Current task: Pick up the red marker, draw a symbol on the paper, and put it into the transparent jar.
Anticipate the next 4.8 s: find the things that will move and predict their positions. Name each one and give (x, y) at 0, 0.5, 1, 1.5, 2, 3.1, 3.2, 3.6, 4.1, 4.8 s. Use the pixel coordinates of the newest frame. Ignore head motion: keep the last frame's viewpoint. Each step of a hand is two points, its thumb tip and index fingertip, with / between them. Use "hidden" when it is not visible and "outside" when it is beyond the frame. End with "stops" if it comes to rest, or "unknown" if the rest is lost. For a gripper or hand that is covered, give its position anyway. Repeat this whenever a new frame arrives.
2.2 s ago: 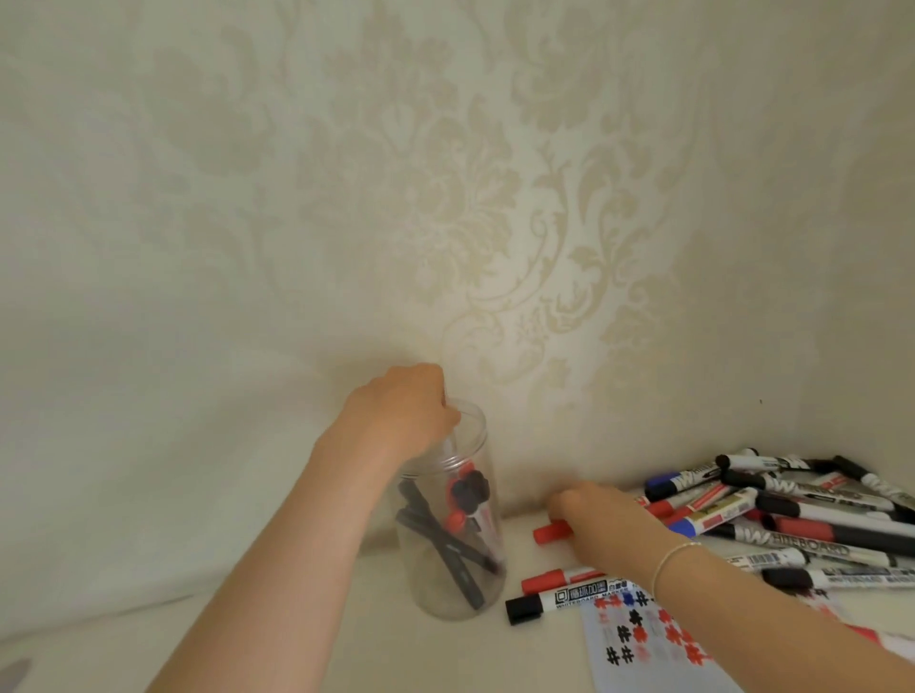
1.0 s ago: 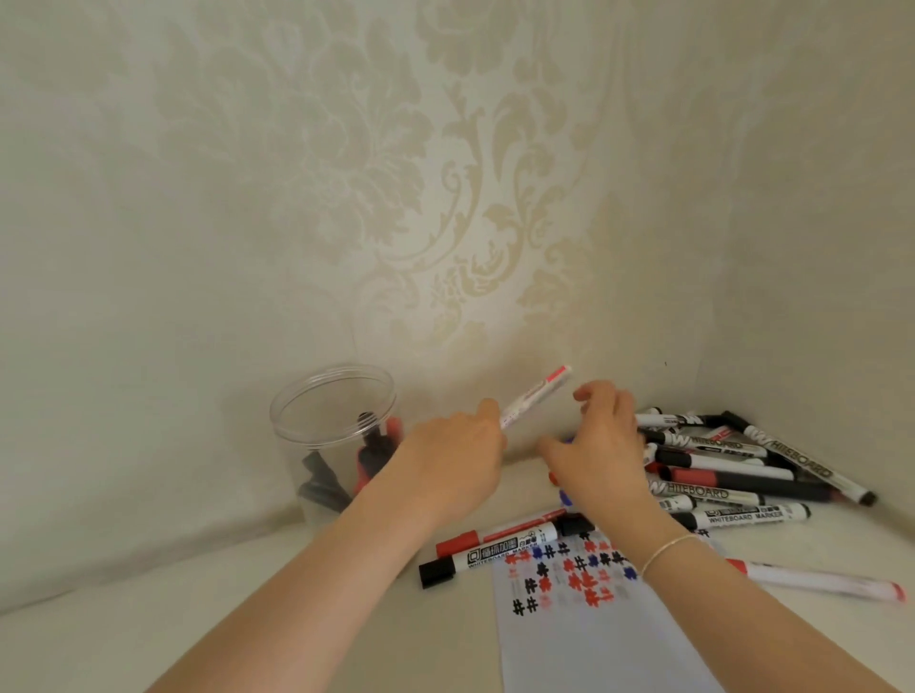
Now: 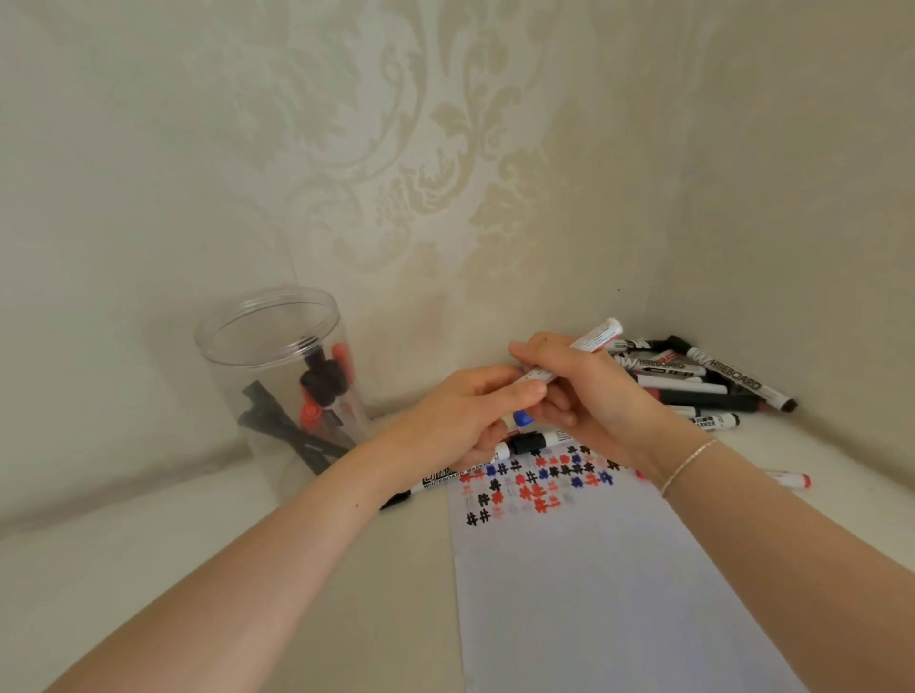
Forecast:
red marker with white barrel: (555, 364) (654, 416) (641, 412) (633, 417) (639, 416) (635, 434) (623, 438) (561, 450) (577, 443) (568, 436)
left hand: (545, 379)/(560, 398) (557, 452)/(558, 460) (594, 539)/(555, 470) (596, 542)/(552, 475) (597, 542)/(559, 470) (561, 494)/(544, 436) (561, 495)/(543, 439) (562, 493)/(549, 459) (573, 458)/(562, 451) (549, 443)/(544, 442)
right hand: (509, 348)/(547, 375) (580, 417)/(603, 426) (589, 433)/(602, 442) (589, 437)/(607, 448) (590, 438)/(603, 446) (598, 402)/(599, 428) (584, 409)/(592, 433) (587, 402)/(549, 436) (586, 403)/(604, 417) (580, 399)/(596, 419)

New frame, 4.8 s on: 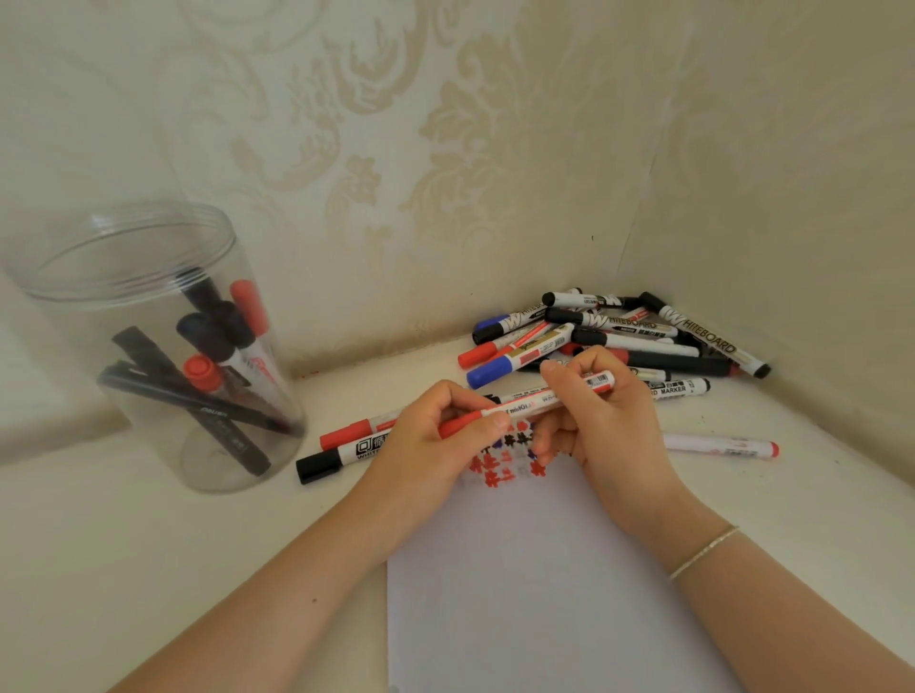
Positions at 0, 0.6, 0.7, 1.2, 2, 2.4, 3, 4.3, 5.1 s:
red marker with white barrel: (529, 404) (43, 118) (64, 181) (12, 151) hidden hidden hidden hidden hidden
red marker with white barrel: (383, 421) (383, 421) (383, 421) (383, 421) (377, 333) (422, 357) (437, 270) (625, 333) (621, 384)
white marker with black cap: (365, 449) (365, 449) (365, 449) (365, 449) (365, 449) (365, 449) (365, 449) (365, 449) (475, 390)
left hand: (507, 412)/(502, 411) outside outside outside (160, 137)/(188, 168) (401, 395)/(392, 360) (418, 295)/(414, 308) (527, 405)/(522, 421) (471, 391)/(471, 378)
right hand: (545, 363)/(562, 386) (253, 220)/(251, 266) (297, 300)/(293, 312) (391, 407)/(380, 405) (352, 335)/(344, 331) (423, 366)/(406, 358) (406, 271)/(412, 287) (569, 338)/(565, 323) (564, 400)/(574, 407)

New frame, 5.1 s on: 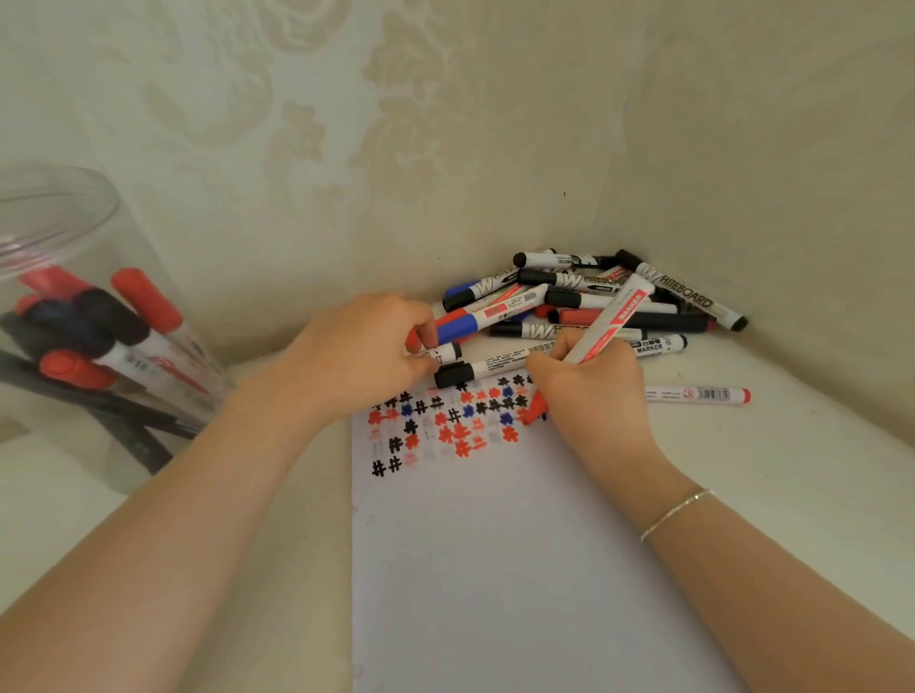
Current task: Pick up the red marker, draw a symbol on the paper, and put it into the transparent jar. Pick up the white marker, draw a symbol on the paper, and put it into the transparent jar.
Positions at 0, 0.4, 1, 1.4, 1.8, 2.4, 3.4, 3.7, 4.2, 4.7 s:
red marker with white barrel: (593, 343) (590, 349) (588, 347) (590, 350) (590, 349) (622, 353) (520, 359) (509, 346) (490, 372) (323, 172)
white marker with black cap: (436, 354) (351, 367) stops
left hand: (440, 358)/(440, 345) (512, 460)/(514, 420) (523, 476)/(519, 402) (521, 482)/(517, 411) (521, 483)/(520, 412) (506, 458)/(502, 397) (506, 372)/(507, 361) (481, 339)/(494, 355) (462, 341)/(456, 399) (281, 101)/(256, 120)
right hand: (536, 363)/(545, 369) (537, 368)/(559, 378) (538, 373)/(558, 383) (534, 373)/(560, 391) (541, 369)/(560, 389) (537, 316)/(544, 338) (565, 306)/(511, 348) (572, 294)/(562, 317) (522, 321)/(534, 366) (410, 131)/(437, 159)

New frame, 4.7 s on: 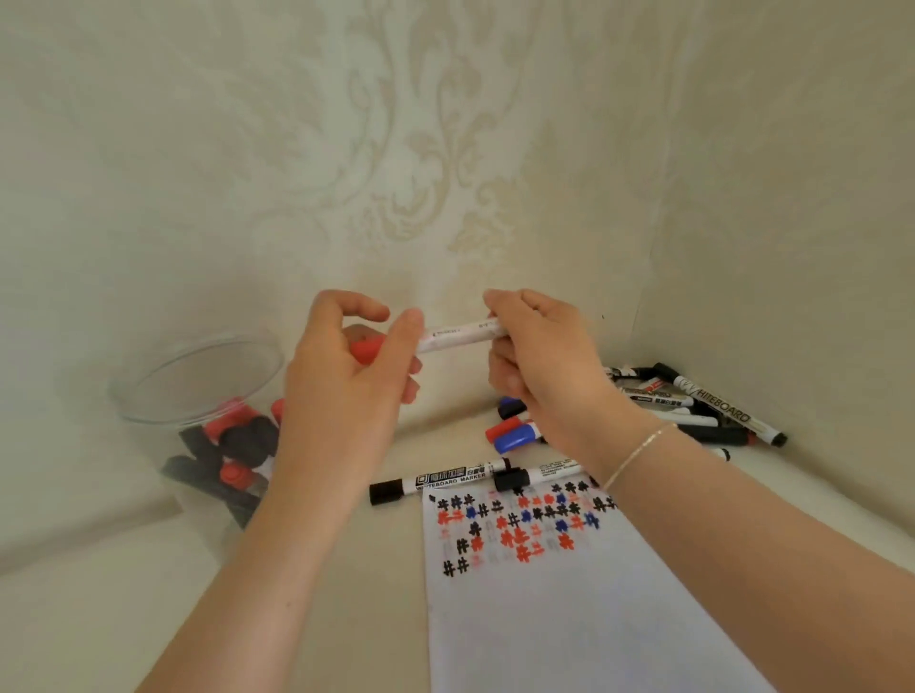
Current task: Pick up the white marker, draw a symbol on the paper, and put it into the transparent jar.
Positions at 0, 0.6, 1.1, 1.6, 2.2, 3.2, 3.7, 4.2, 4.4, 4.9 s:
red marker with white barrel: (436, 339) (110, 269) (272, 366) hidden hidden hidden hidden hidden hidden hidden
white marker with black cap: (440, 479) (440, 479) (391, 391) (407, 414) (493, 389) (656, 468) (658, 470) (656, 467) (659, 468) (695, 465)
left hand: (415, 299)/(398, 311) (44, 181)/(35, 193) (280, 336)/(271, 377) (367, 413)/(386, 364) (478, 409)/(488, 435) (623, 569)/(604, 498) (625, 576)/(607, 504) (622, 574)/(599, 503) (624, 575)/(600, 503) (565, 531)/(567, 487)
right hand: (490, 299)/(513, 324) (407, 458)/(410, 445) (376, 388)/(357, 365) (399, 421)/(400, 432) (433, 392)/(479, 415) (615, 473)/(636, 485) (611, 477)/(626, 487) (610, 481)/(623, 493) (612, 476)/(625, 486) (616, 438)/(626, 455)

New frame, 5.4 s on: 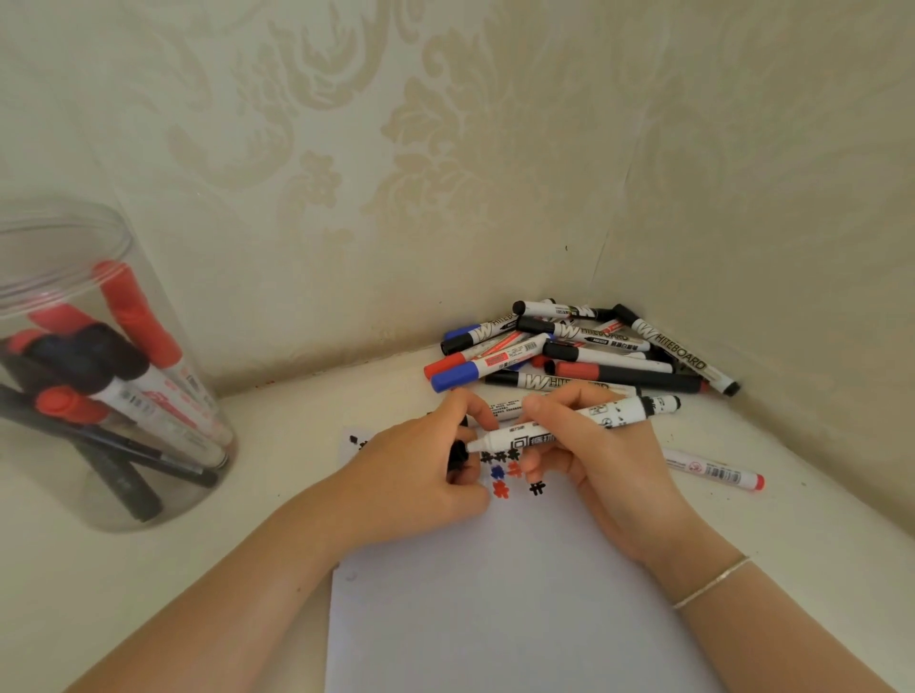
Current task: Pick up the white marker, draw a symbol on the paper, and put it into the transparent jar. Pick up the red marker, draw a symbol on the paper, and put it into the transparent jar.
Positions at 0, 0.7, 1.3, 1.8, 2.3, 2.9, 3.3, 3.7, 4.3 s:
white marker with black cap: (569, 424) (510, 414) (497, 422) (479, 380) outside (82, 270) (86, 325) hidden hidden
red marker with white barrel: (496, 346) (496, 346) (496, 346) (496, 346) (496, 346) (496, 346) (483, 342) (470, 339) (451, 334)
left hand: (487, 487)/(500, 436) (479, 377)/(494, 414) (461, 361)/(517, 405) (467, 341)/(485, 360) outside (109, 232)/(88, 213) (96, 249)/(100, 288) (425, 312)/(451, 311) (400, 330)/(399, 337)
right hand: (528, 407)/(529, 421) (533, 390)/(546, 402) (523, 394)/(525, 414) (503, 345)/(511, 373) (22, 12)/outside (118, 215)/(108, 207) (407, 327)/(383, 316) (473, 356)/(456, 345) (493, 323)/(488, 314)

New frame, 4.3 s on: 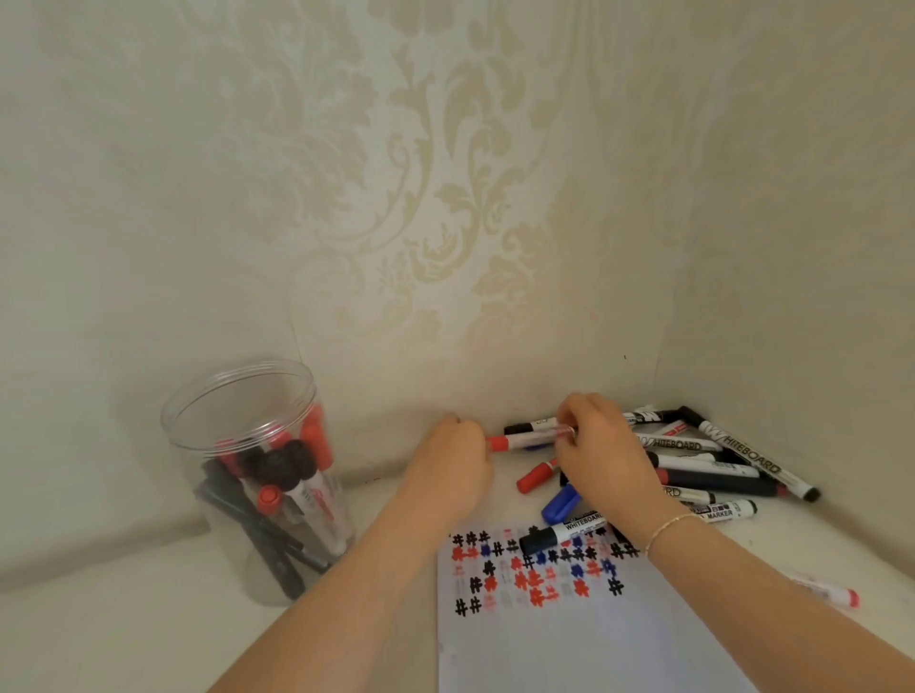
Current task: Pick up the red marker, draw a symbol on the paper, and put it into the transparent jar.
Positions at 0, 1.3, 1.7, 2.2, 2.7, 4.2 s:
red marker with white barrel: (526, 439) (631, 405) (689, 495) (689, 509) (686, 508) (664, 526)
left hand: (483, 434)/(481, 440) (549, 470)/(514, 480) (629, 641)/(601, 554) (625, 660)/(596, 554) (621, 665)/(595, 557) (579, 540)/(567, 538)
right hand: (562, 428)/(557, 420) (574, 388)/(582, 412) (616, 503)/(637, 517) (630, 520)/(658, 543) (629, 524)/(654, 543) (633, 491)/(620, 510)

